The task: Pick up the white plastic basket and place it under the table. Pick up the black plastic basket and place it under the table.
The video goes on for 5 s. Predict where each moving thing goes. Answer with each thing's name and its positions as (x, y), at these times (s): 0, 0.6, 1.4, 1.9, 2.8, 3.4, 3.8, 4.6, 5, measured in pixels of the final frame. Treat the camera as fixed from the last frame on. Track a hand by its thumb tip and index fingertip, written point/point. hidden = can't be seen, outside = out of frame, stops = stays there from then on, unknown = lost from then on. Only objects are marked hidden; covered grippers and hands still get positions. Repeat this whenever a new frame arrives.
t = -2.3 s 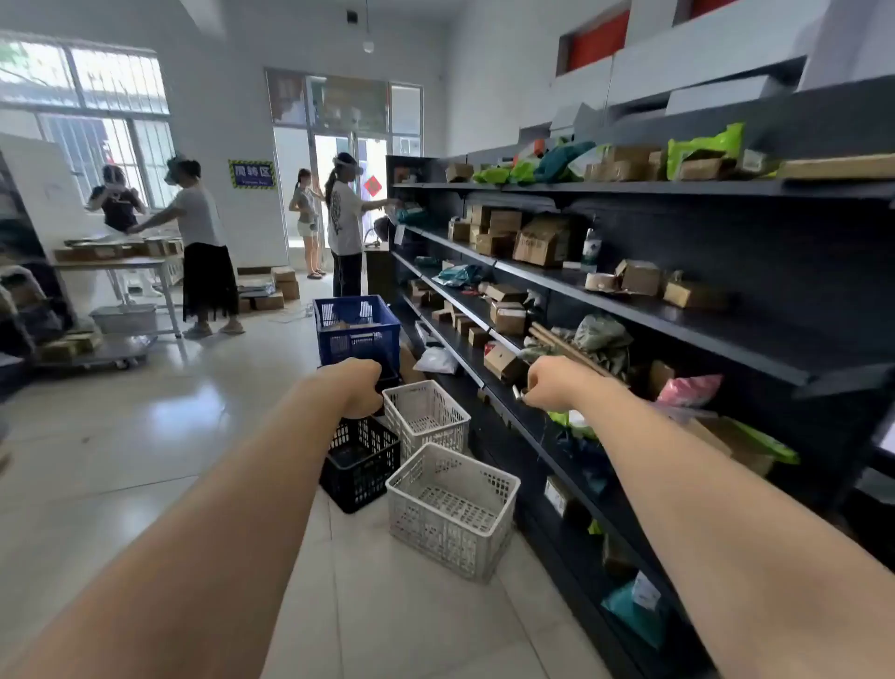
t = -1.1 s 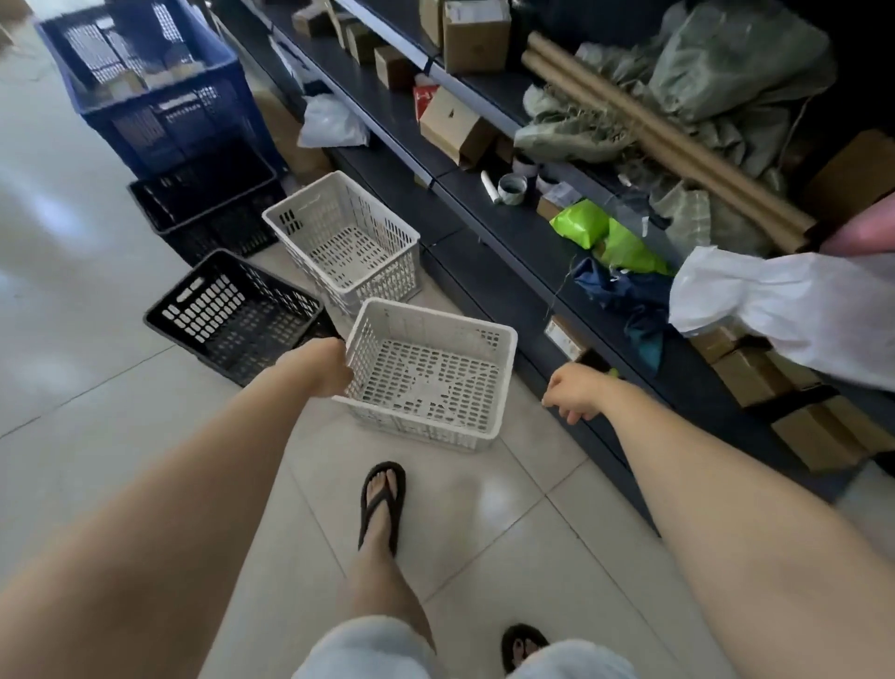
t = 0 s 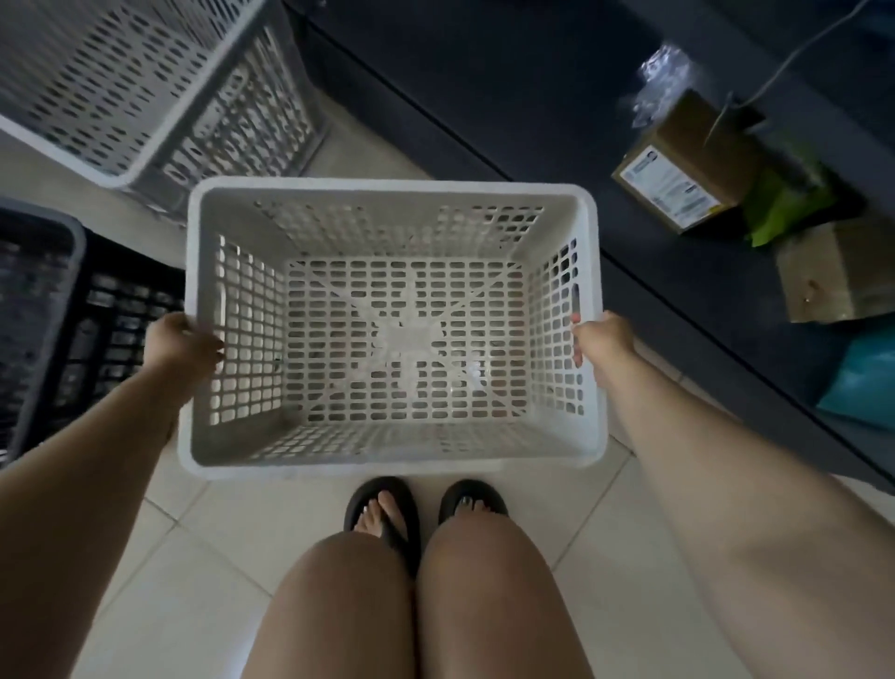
white plastic basket: (397, 330) (568, 430) outside outside outside outside outside stops
right hand: (580, 325)/(572, 321) outside unknown

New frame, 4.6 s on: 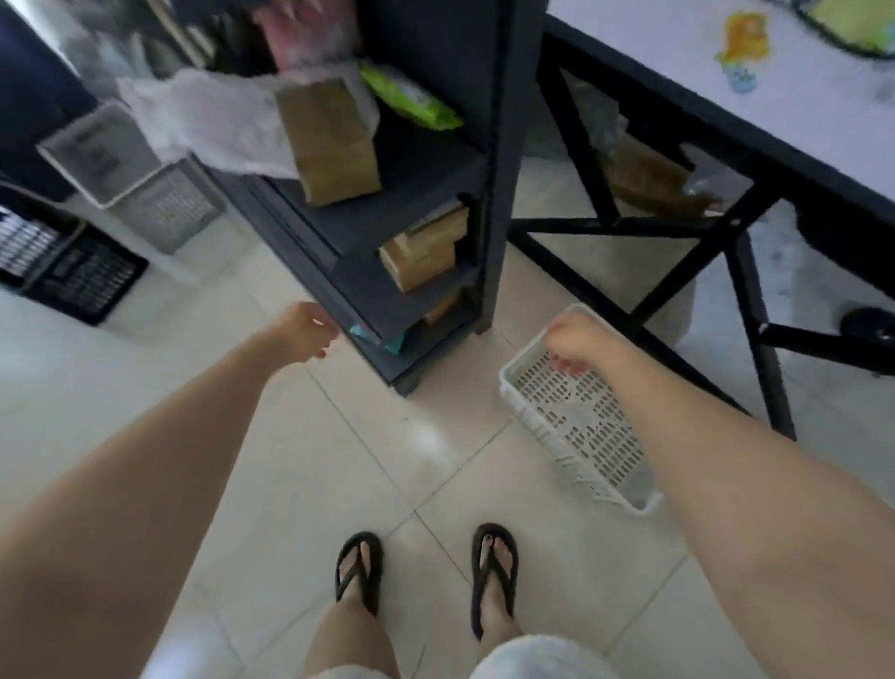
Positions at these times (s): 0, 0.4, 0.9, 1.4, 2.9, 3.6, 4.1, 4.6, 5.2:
black plastic basket: (63, 259) (63, 259) (63, 259) (63, 259) (51, 252) outside outside outside (51, 613)
left hand: (329, 336)/(335, 339) outside outside outside outside outside outside outside (50, 377)/(61, 376)
right hand: (547, 342)/(546, 346) (218, 377)/(240, 366) outside outside (63, 246)/(77, 255) outside outside outside outside

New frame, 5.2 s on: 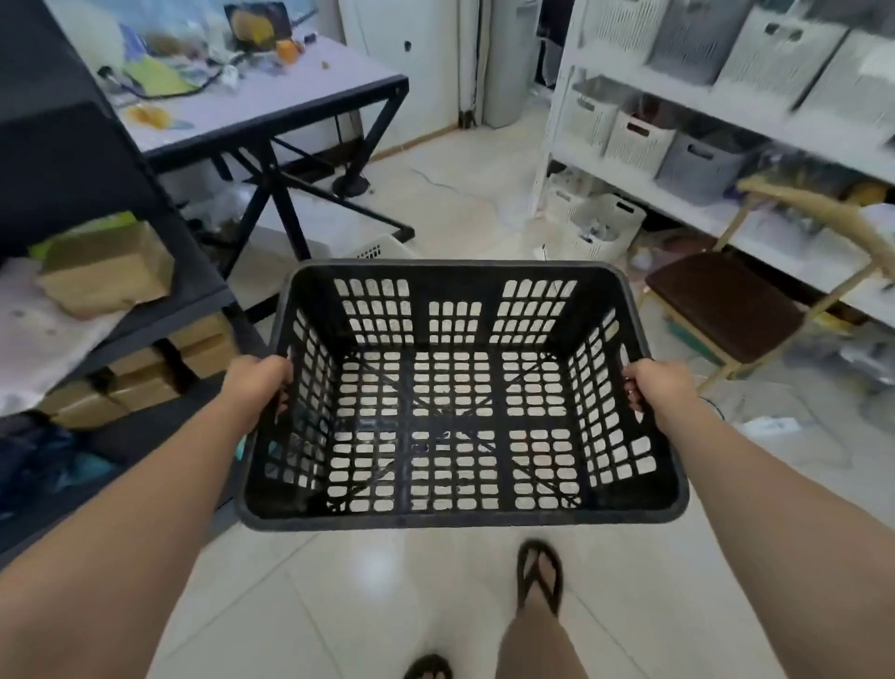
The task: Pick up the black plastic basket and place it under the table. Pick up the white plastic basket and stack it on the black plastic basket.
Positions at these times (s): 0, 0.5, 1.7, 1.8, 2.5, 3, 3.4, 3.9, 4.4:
black plastic basket: (459, 399) (462, 234) (354, 236) (354, 236) (341, 242) stops
left hand: (287, 378)/(287, 380) (338, 242)/(337, 242) (292, 249)/(290, 257) (291, 253)/(285, 262) (283, 212)/(288, 218) (280, 303)/(282, 309) (236, 585)/(241, 592) outside unknown
right hand: (627, 375)/(625, 379) (562, 198)/(558, 201) (406, 207)/(405, 211) (405, 205)/(406, 210) (385, 191)/(388, 190) (330, 212)/(333, 221) (255, 377)/(257, 382) outside outside

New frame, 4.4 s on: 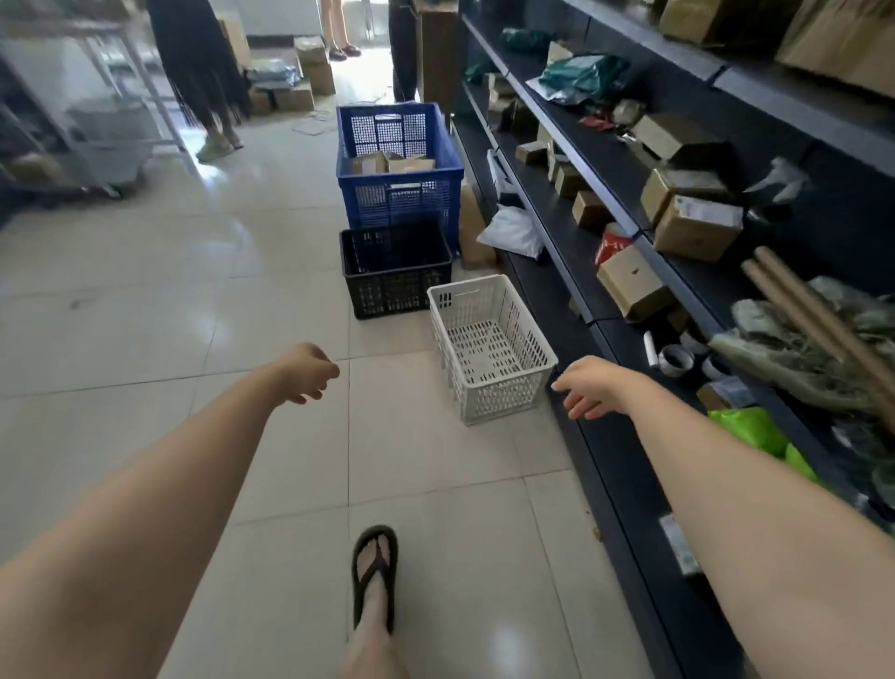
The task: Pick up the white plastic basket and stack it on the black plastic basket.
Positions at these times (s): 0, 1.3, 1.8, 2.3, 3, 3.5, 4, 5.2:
white plastic basket: (489, 347) (489, 347) (484, 336) (484, 279) (484, 424) outside outside hidden
left hand: (334, 371)/(333, 376) (463, 260)/(458, 263) (462, 287)/(466, 287) (474, 223)/(475, 221) (538, 305)/(532, 304) (652, 546)/(650, 549) outside unknown
right hand: (554, 385)/(559, 390) (521, 349)/(523, 348) (512, 381)/(509, 381) (514, 326)/(508, 326) (409, 568)/(404, 577) outside unknown

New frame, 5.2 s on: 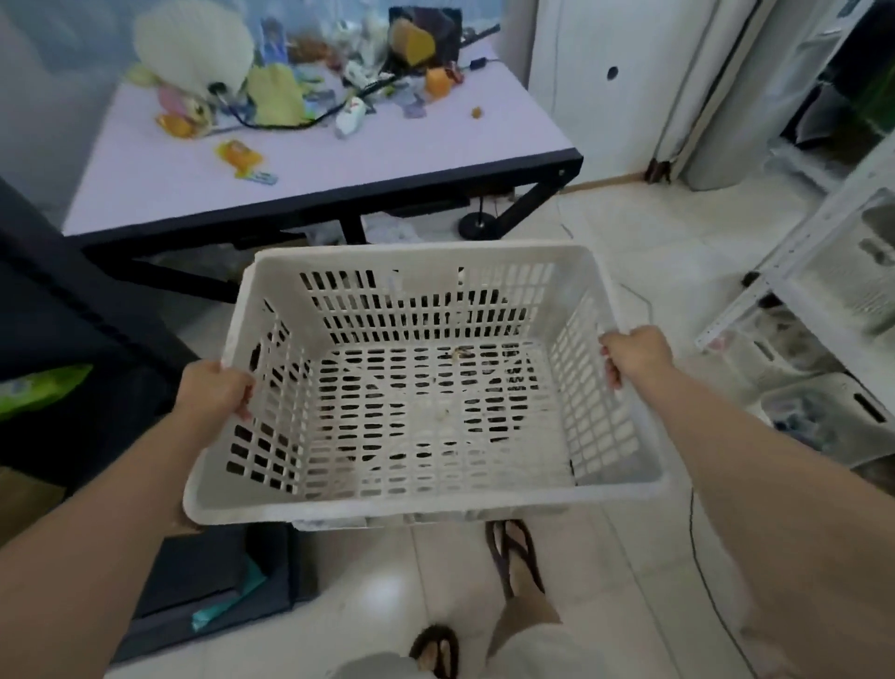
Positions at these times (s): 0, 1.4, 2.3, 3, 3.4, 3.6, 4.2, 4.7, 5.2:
white plastic basket: (427, 388) (409, 282) (425, 278) (430, 271) (432, 278) (431, 279) (424, 278) (430, 283) (433, 316)
left hand: (243, 385)/(247, 388) (283, 308)/(274, 316) (270, 362)/(265, 360) (289, 364)/(287, 356) (298, 376)/(291, 354) (292, 374)/(280, 356) (284, 368)/(283, 348) (300, 371)/(265, 359) (154, 590)/(151, 574)
right hand: (602, 341)/(604, 356) (528, 265)/(537, 271) (543, 275)/(539, 276) (547, 260)/(543, 258) (558, 272)/(562, 279) (561, 274)/(567, 282) (561, 280)/(562, 288) (533, 272)/(533, 265) (375, 338)/(363, 331)

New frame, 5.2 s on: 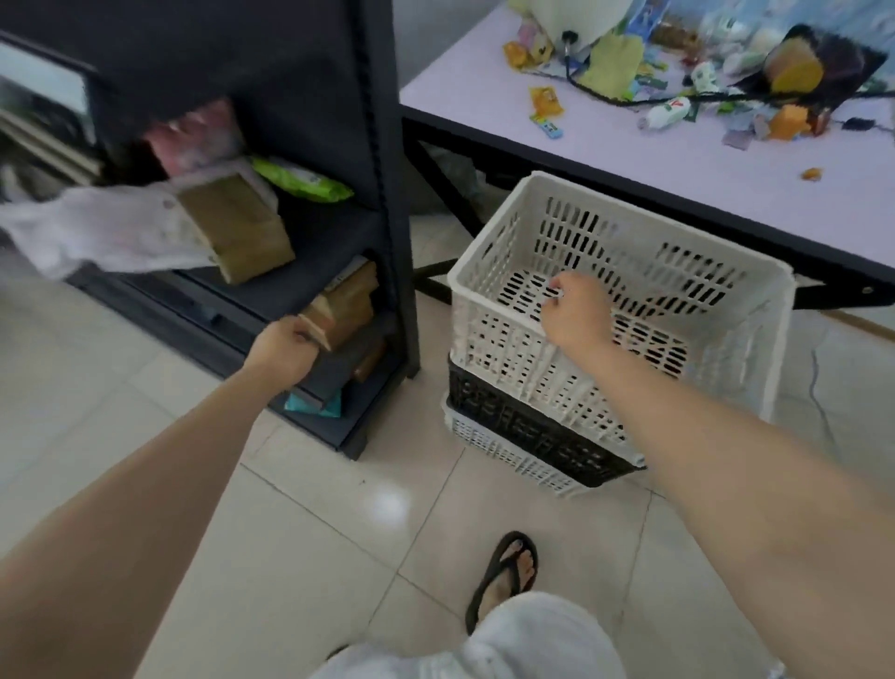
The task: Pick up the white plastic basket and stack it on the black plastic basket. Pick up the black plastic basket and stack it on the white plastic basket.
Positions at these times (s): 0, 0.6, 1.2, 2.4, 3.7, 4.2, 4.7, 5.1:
left hand: (310, 344)/(313, 335) outside outside outside outside outside outside outside
right hand: (553, 298)/(548, 287) outside outside outside outside outside outside outside

